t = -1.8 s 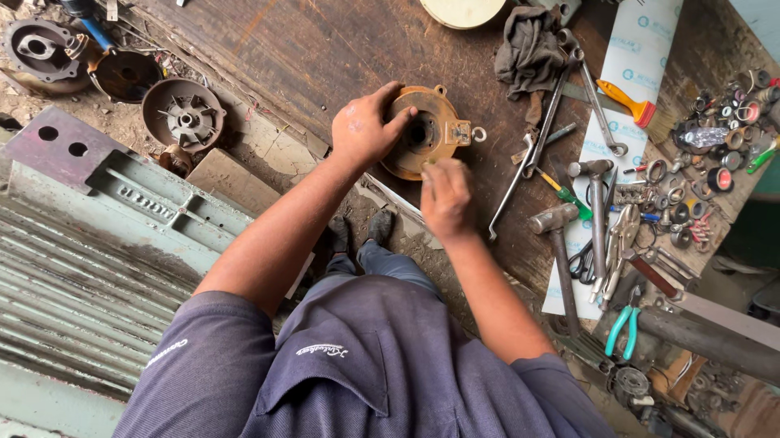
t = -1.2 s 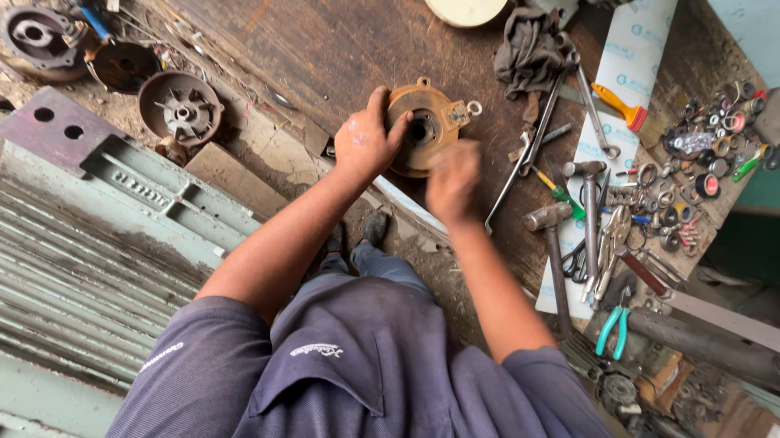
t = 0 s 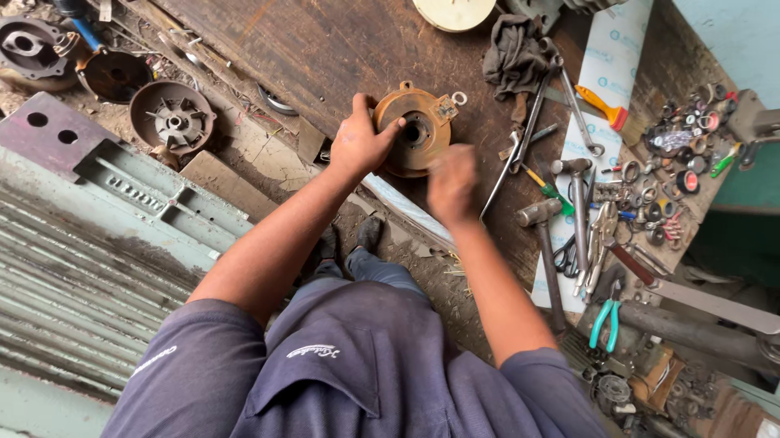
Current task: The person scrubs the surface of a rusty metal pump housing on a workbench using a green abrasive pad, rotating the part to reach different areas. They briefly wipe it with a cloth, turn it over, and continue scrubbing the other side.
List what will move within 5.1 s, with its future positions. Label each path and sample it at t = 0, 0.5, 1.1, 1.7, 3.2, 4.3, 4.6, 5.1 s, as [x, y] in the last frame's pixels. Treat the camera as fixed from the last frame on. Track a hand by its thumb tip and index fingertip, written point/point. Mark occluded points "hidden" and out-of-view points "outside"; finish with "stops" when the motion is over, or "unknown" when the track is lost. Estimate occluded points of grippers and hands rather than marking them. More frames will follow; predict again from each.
green abrasive pad with brown face: [418, 168] [428, 173] [453, 172] [443, 167] [516, 203] stops
dirty grey-brown cloth rag: [518, 57] [518, 57] [518, 57] [518, 57] [539, 113] [442, 196] [439, 185] [441, 177]
left hand: [402, 122]/[370, 103] [402, 119]/[370, 102] [402, 120]/[386, 88] [401, 117]/[387, 88] [379, 100]/[378, 87] [403, 108]/[392, 91] stops
right hand: [431, 166]/[430, 161] [433, 169]/[433, 164] [448, 177]/[449, 171] [436, 173]/[437, 167] [592, 98]/[604, 93] [455, 181]/[445, 169] [449, 155]/[445, 139] [452, 153]/[451, 140]

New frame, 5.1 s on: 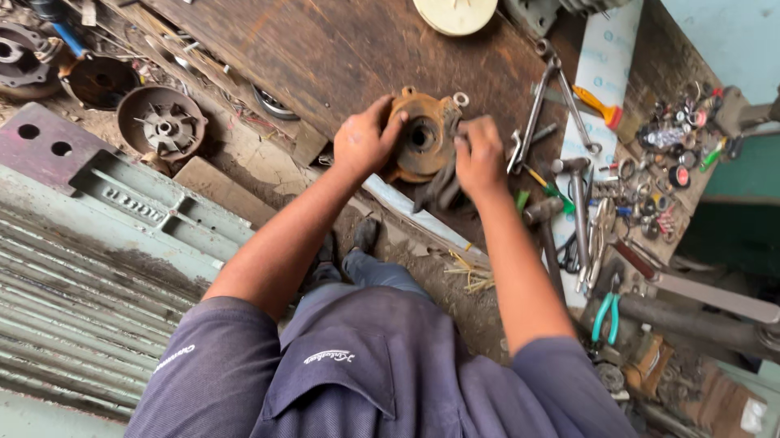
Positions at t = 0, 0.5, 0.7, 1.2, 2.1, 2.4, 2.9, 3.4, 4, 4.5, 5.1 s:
rusty round metal pump housing with eyebolt: [419, 136] [418, 136] [418, 138] [418, 136] [419, 136] [420, 134] [417, 133] [409, 126] [405, 116] [407, 121] [412, 121]
dirty grey-brown cloth rag: [444, 180] [424, 184] [434, 197] [438, 189] [433, 189] [430, 188] [430, 187] [445, 201] [476, 167] [468, 170] [460, 171]
left hand: [405, 114]/[391, 97] [403, 115]/[389, 98] [403, 114]/[389, 95] [405, 113]/[390, 95] [407, 114]/[393, 96] [405, 113]/[392, 95] [405, 109]/[389, 90] [411, 55]/[376, 28] [404, 49]/[374, 18] [396, 90]/[386, 74] [404, 89]/[391, 76]
right hand: [453, 155]/[452, 142] [424, 180]/[420, 163] [443, 182]/[431, 165] [460, 165]/[449, 150] [447, 136]/[454, 130] [445, 139]/[451, 134] [450, 116]/[455, 108] [478, 184]/[480, 170] [487, 156]/[490, 140] [420, 152]/[422, 140] [427, 154]/[429, 146]

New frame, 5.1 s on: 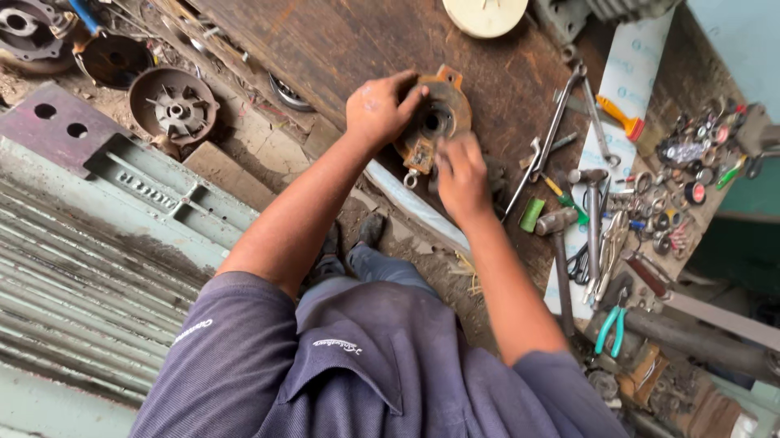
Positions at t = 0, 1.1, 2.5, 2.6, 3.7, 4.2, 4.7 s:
rusty round metal pump housing with eyebolt: [431, 122] [433, 119] [429, 112] [427, 112] [388, 111] [371, 108] [372, 111]
dirty grey-brown cloth rag: [478, 176] [450, 171] [461, 175] [453, 180] [543, 68] [524, 76] [524, 76]
left hand: [426, 89]/[413, 75] [427, 88]/[413, 71] [420, 81]/[407, 64] [419, 82]/[407, 67] [375, 151]/[355, 147] [341, 58]/[302, 40] [365, 88]/[337, 68]
right hand: [444, 157]/[447, 149] [437, 155]/[415, 141] [440, 169]/[429, 160] [457, 181]/[452, 170] [588, 41]/[602, 23] [480, 145]/[494, 116] [479, 225]/[493, 202]

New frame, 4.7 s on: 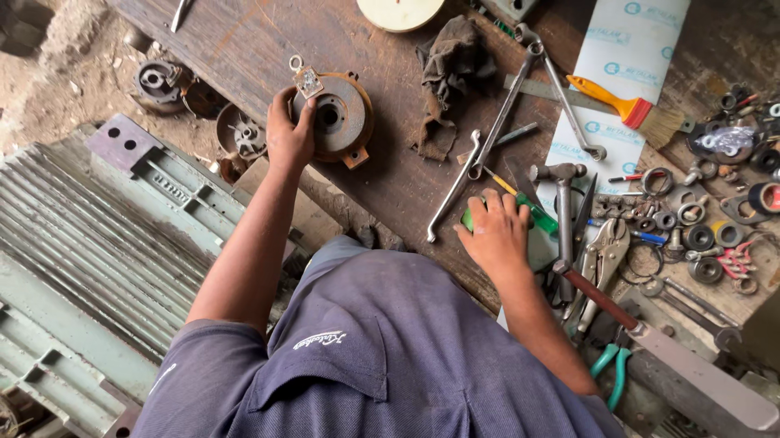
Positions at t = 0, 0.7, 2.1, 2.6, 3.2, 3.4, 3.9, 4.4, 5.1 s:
rusty round metal pump housing with eyebolt: [330, 117] [341, 122] [363, 137] stops
green abrasive pad with brown face: [470, 219] [441, 189] [411, 133] [359, 117] [348, 100] [355, 97] [367, 113] [353, 88] [351, 89]
left hand: [315, 96]/[294, 82] [351, 88]/[341, 71] [368, 115]/[353, 86] [369, 115]/[352, 86] [367, 114]/[343, 89] [369, 114]/[346, 88] stops
right hand: [455, 231]/[473, 206] [438, 214]/[433, 187] [449, 138]/[444, 136] [392, 137]/[393, 110] [393, 122]/[384, 101] [398, 121]/[396, 100] [401, 124]/[400, 104] [395, 120]/[394, 100] [391, 112]/[388, 95]

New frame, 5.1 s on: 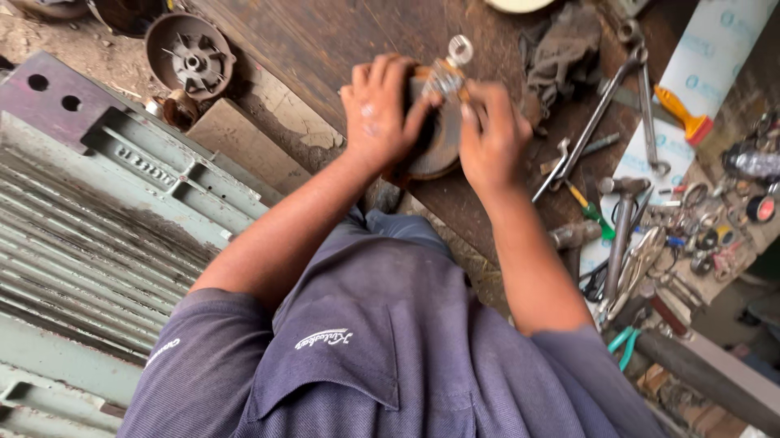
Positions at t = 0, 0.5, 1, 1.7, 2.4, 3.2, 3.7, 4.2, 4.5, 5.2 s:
rusty round metal pump housing with eyebolt: [423, 124] [425, 123] [427, 117] [426, 107] [409, 149] [465, 134] [438, 137] [442, 119] [454, 118] [458, 119]
green abrasive pad with brown face: [469, 95] [467, 90] [466, 160] [487, 150] [466, 160] [507, 184] [498, 199] [489, 185] [508, 145] [467, 94]
left hand: [433, 98]/[411, 63] [437, 98]/[416, 61] [439, 88]/[416, 61] [450, 56]/[404, 57] [385, 192]/[373, 143] [496, 116]/[483, 72] [442, 95]/[430, 90] [437, 40]/[426, 58] [456, 40]/[441, 58] [472, 34]/[461, 50]
right hand: [469, 105]/[474, 87] [475, 108]/[475, 94] [474, 158]/[479, 140] [494, 144]/[499, 128] [471, 172]/[478, 154] [518, 177]/[526, 158] [506, 195]/[520, 174] [485, 190]/[511, 162] [510, 154]/[521, 141] [491, 116]/[475, 98]

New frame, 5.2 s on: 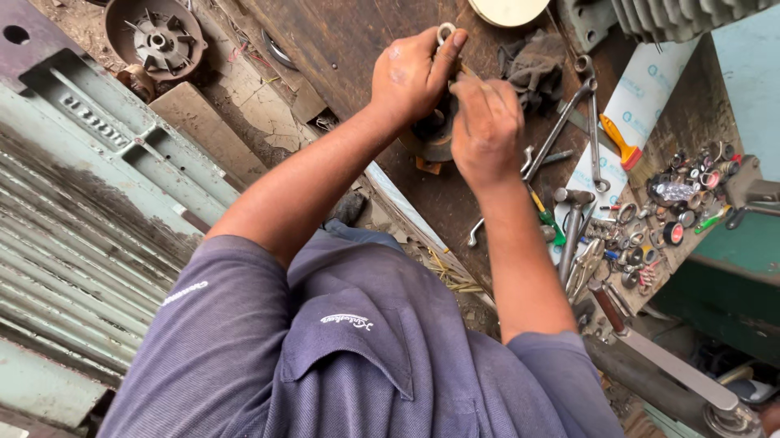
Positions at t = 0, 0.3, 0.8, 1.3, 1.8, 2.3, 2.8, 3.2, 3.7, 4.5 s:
rusty round metal pump housing with eyebolt: [439, 117] [443, 118] [452, 113] [445, 116] [447, 116] [462, 129] [454, 128] [453, 129] [428, 114] [428, 108]
green abrasive pad with brown face: [453, 88] [455, 84] [455, 139] [463, 97] [459, 83] [490, 131] [480, 111] [492, 140] [487, 129] [479, 113]
left hand: [461, 37]/[446, 55] [464, 40]/[449, 58] [458, 43]/[443, 60] [458, 46]/[443, 65] [468, 46]/[449, 62] [476, 65]/[459, 78] [470, 64]/[454, 81] [460, 55]/[448, 73] [430, 32]/[409, 56] [439, 23]/[416, 46]
right hand: [472, 113]/[461, 91] [477, 118]/[463, 92] [467, 155]/[460, 136] [467, 113]/[464, 93] [475, 98]/[470, 82] [491, 126]/[484, 108] [490, 134]/[491, 121] [488, 139]/[492, 130] [468, 126]/[471, 116] [472, 112]/[471, 93]

